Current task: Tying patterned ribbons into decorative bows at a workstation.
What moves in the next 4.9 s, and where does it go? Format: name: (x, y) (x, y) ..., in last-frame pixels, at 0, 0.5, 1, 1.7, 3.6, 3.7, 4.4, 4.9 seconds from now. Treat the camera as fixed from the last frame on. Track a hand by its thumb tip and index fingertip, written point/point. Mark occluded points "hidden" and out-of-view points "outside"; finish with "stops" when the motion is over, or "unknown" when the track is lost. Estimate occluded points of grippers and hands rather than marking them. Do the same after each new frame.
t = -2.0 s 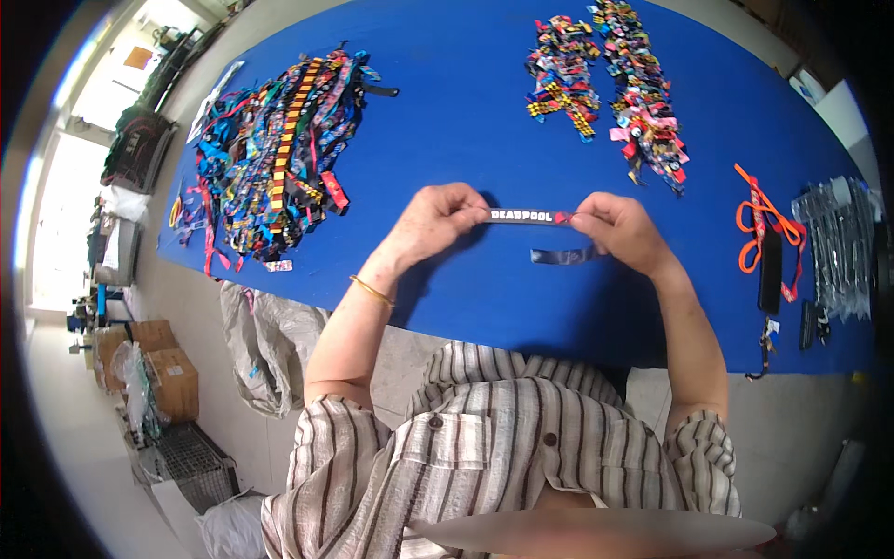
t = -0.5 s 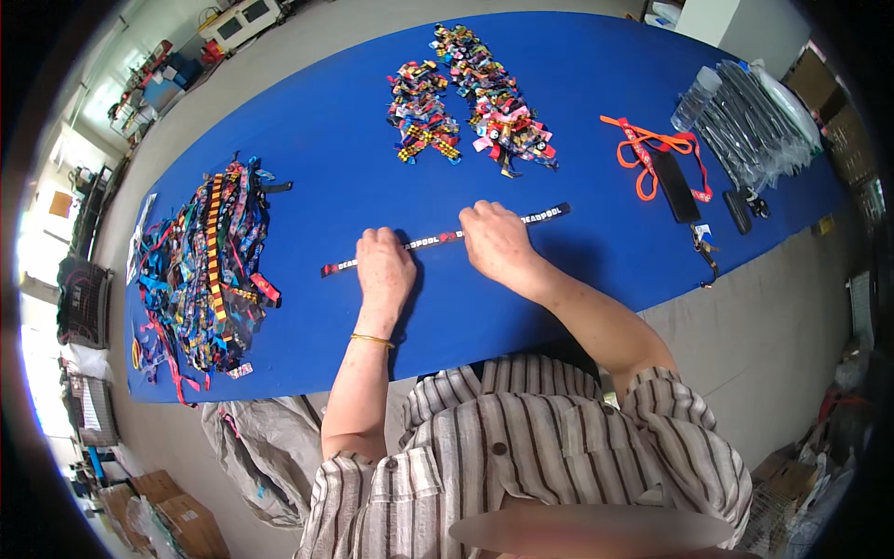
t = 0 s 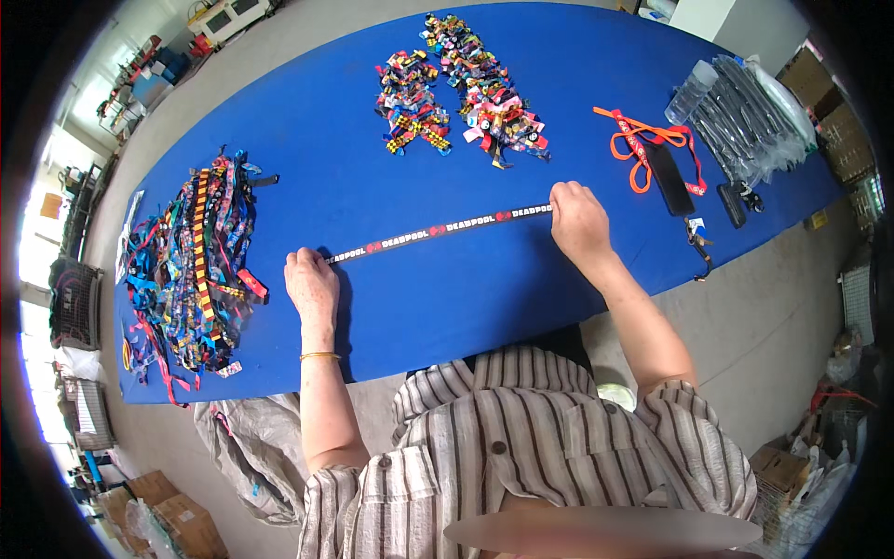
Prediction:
black Deadpool ribbon: (439, 231) (437, 231) (436, 233) (441, 233) (401, 249) (401, 248) (420, 198) (420, 214)
left hand: (316, 260)/(315, 258) (317, 259)/(312, 258) (319, 261)/(313, 262) (323, 263)/(318, 264) (381, 261)/(377, 248) (385, 260)/(381, 243) (405, 193)/(411, 202) (413, 203)/(417, 203)
right hand: (556, 200)/(557, 200) (555, 204)/(556, 202) (553, 205)/(553, 204) (553, 205)/(558, 204) (409, 246)/(409, 239) (411, 243)/(409, 236) (429, 185)/(421, 194) (424, 204)/(427, 209)

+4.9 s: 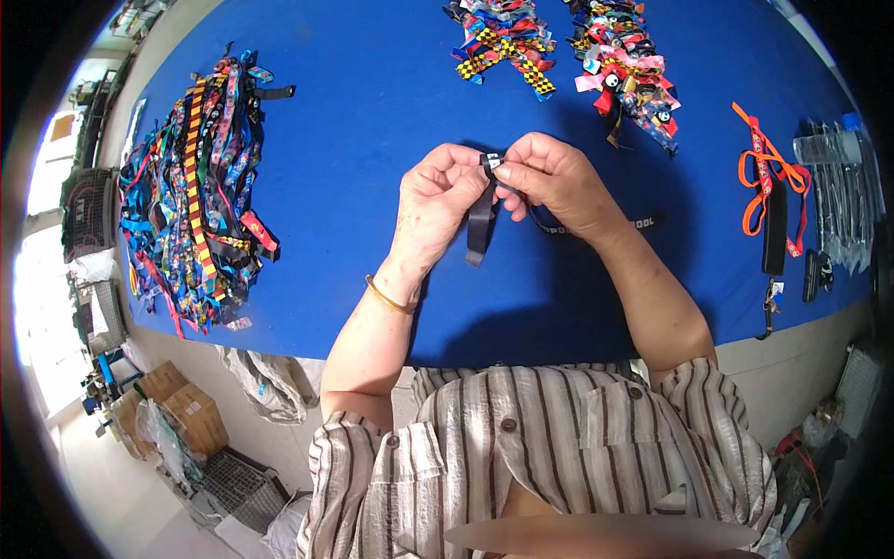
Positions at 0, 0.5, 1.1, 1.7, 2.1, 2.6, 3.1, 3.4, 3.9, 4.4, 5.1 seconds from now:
black Deadpool ribbon: (492, 179) (495, 186) (509, 198) (482, 182) (484, 181) (487, 150) (497, 179) (497, 182) (495, 184) (494, 181) (480, 157)
left hand: (485, 164)/(490, 162) (483, 166)/(485, 163) (496, 174)/(501, 184) (454, 148)/(464, 157) (438, 141)/(451, 149) (427, 134)/(438, 135) (465, 155)/(476, 157) (477, 165)/(494, 167) (477, 163)/(493, 163) (472, 154)/(490, 156) (421, 137)/(443, 130)
right hand: (500, 167)/(502, 172) (494, 172)/(497, 170) (506, 163)/(506, 163) (490, 195)/(493, 192) (481, 203)/(482, 179) (516, 157)/(520, 145) (514, 152)/(513, 150) (507, 158)/(501, 157) (507, 158)/(500, 161) (501, 162)/(495, 155) (532, 131)/(531, 135)

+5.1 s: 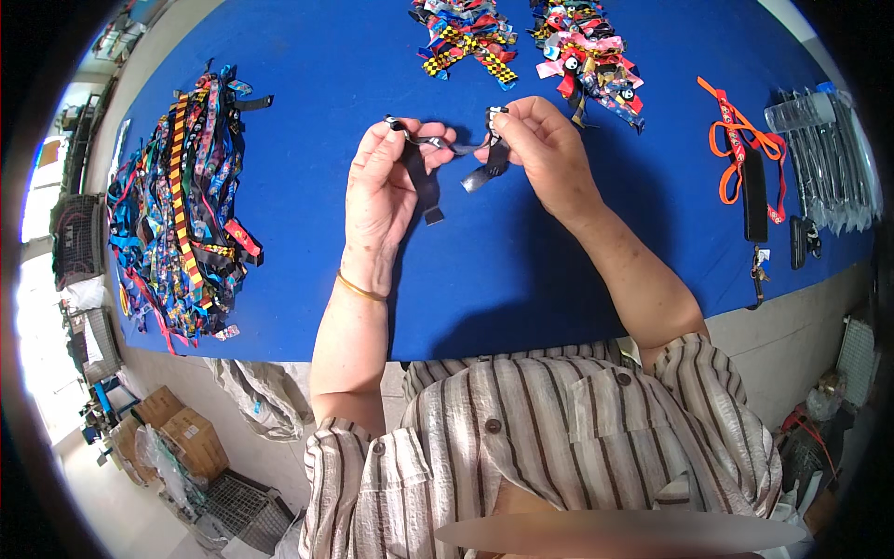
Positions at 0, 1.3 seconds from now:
black Deadpool ribbon: (450, 147) (454, 173)
left hand: (392, 132)/(413, 124) (434, 145)/(450, 148)
right hand: (497, 117)/(497, 122) (463, 158)/(466, 164)

